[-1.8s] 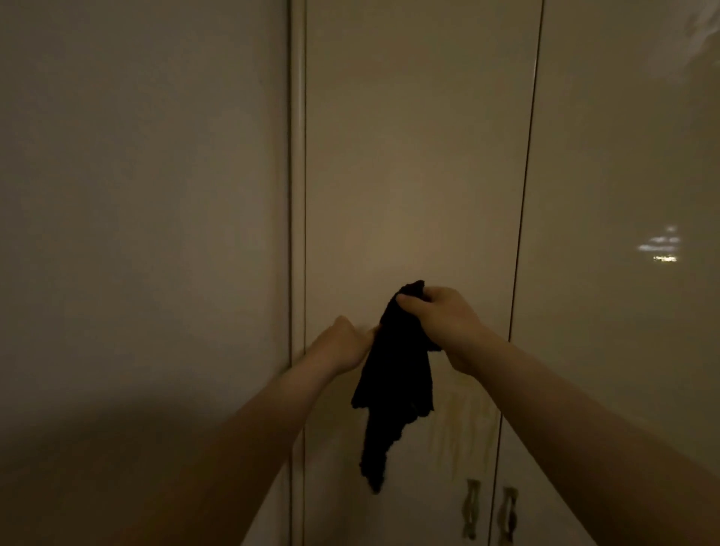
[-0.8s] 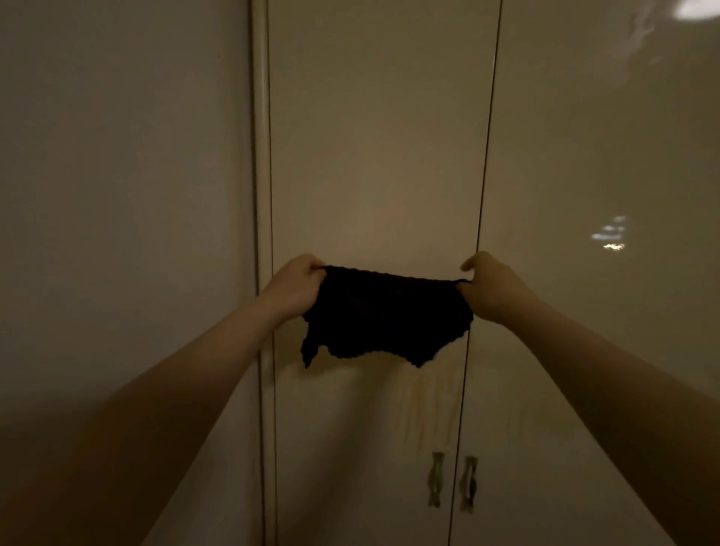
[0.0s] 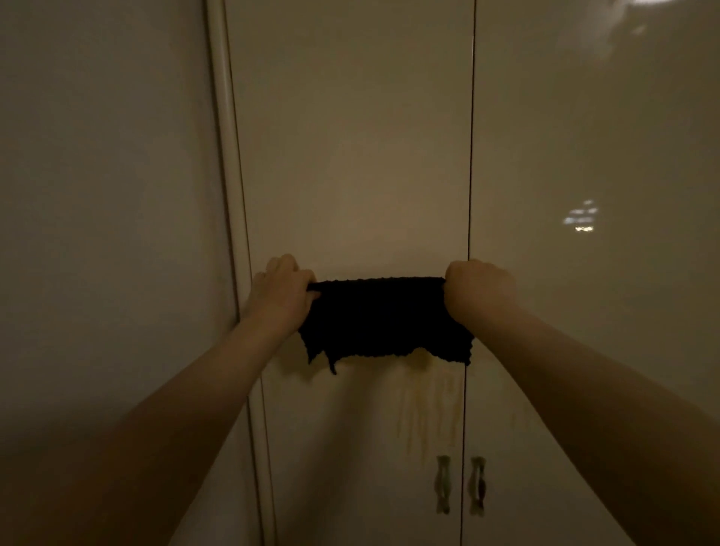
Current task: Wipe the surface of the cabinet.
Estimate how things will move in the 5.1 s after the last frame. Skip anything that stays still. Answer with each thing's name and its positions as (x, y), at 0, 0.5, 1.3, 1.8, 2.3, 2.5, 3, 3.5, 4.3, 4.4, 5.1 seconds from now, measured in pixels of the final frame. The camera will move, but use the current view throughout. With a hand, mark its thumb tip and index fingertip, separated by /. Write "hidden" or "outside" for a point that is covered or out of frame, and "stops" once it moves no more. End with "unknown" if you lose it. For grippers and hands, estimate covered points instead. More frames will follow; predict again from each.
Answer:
black cleaning cloth: (382, 319) (367, 296) (361, 288) (355, 246) (360, 256) (383, 297) (365, 389) (318, 304) (322, 391) (327, 400) (435, 373)
left hand: (316, 286)/(308, 284) (313, 269)/(317, 265) (333, 280)/(324, 249) (338, 243)/(318, 209) (340, 257)/(319, 227) (361, 301)/(338, 271) (345, 385)/(325, 355) (296, 305)/(274, 277) (300, 389)/(280, 363) (303, 397)/(284, 371) (410, 370)/(388, 338)
right hand: (459, 289)/(461, 296) (423, 255)/(419, 248) (395, 268)/(407, 237) (377, 232)/(412, 205) (375, 241)/(405, 208) (398, 284)/(421, 250) (382, 378)/(394, 346) (333, 293)/(344, 262) (338, 382)/(343, 352) (344, 393)/(348, 363) (460, 364)/(479, 335)

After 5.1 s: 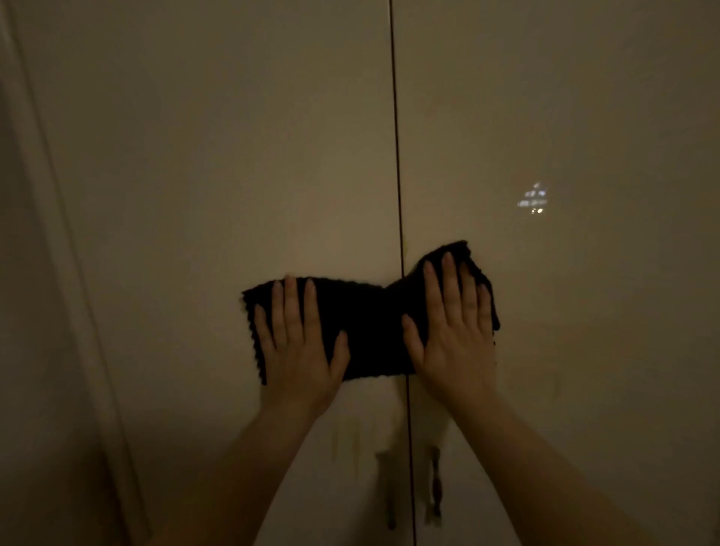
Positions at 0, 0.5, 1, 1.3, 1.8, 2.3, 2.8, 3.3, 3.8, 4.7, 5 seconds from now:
black cleaning cloth: (374, 325) (455, 171) (473, 253) (503, 310) (558, 380) (663, 237) (663, 307) (622, 374) (661, 324) (661, 337) (665, 345)
left hand: (338, 325)/(304, 282) (420, 176)/(369, 128) (444, 262)/(402, 204) (470, 320)/(437, 259) (526, 384)/(485, 330) (634, 238)/(586, 180) (621, 308)/(594, 248) (568, 381)/(601, 337) (629, 260)/(620, 238) (612, 301)/(617, 332) (616, 303)/(596, 312)
right hand: (409, 310)/(433, 263) (491, 149)/(523, 88) (513, 235)/(540, 180) (543, 296)/(571, 243) (596, 367)/(603, 318) (701, 225)/outside (704, 292)/outside (675, 386)/(652, 331) (694, 305)/(667, 293) (676, 225)/(659, 253) (687, 219)/(682, 241)

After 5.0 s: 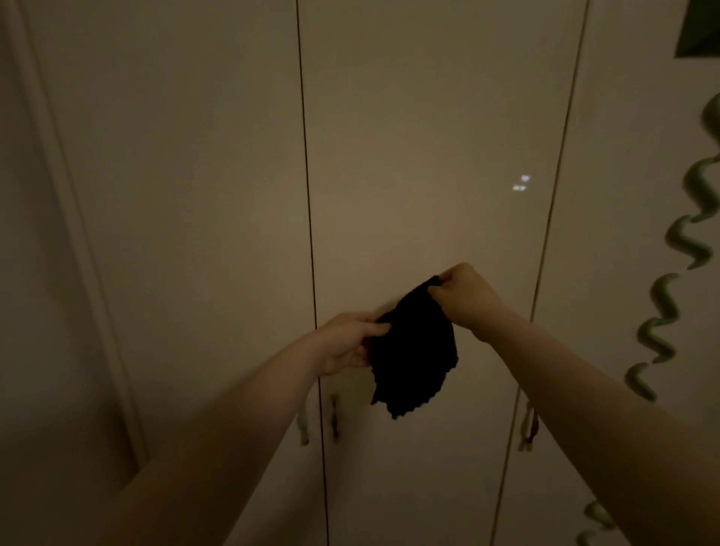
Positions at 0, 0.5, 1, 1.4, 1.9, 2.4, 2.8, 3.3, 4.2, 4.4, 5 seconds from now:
black cleaning cloth: (414, 349) (352, 335) (295, 307) (315, 284) (302, 268) (266, 303) (283, 358) (294, 345) (280, 394) (285, 379) (322, 369)
left hand: (393, 326)/(395, 328) (324, 291)/(330, 289) (273, 269)/(272, 266) (277, 269)/(275, 267) (257, 281)/(249, 285) (218, 303)/(208, 319) (226, 349)/(217, 365) (225, 377)/(213, 395) (228, 389)/(218, 402) (227, 382)/(217, 396) (242, 378)/(233, 390)
right hand: (431, 286)/(439, 294) (375, 308)/(380, 304) (331, 272)/(322, 272) (306, 267)/(325, 239) (275, 278)/(282, 241) (253, 331)/(235, 301) (290, 379)/(257, 362) (292, 360)/(266, 342) (286, 414)/(255, 401) (298, 402)/(267, 381) (330, 387)/(300, 368)

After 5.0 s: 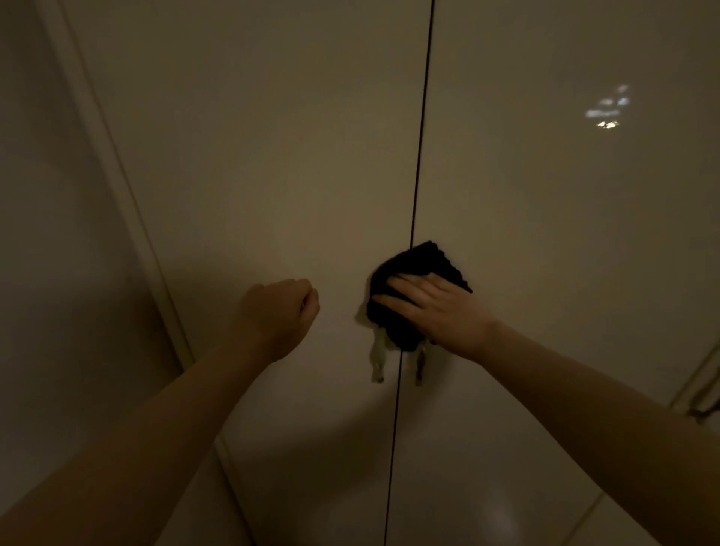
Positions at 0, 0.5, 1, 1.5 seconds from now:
black cleaning cloth: (416, 293) (462, 279) (499, 281) (627, 202)
left hand: (313, 293)/(300, 308) (329, 278)/(314, 295) (330, 249)/(310, 267) (376, 187)/(354, 208)
right hand: (424, 317)/(386, 289) (461, 305)/(429, 269) (506, 308)/(469, 271) (629, 238)/(596, 183)

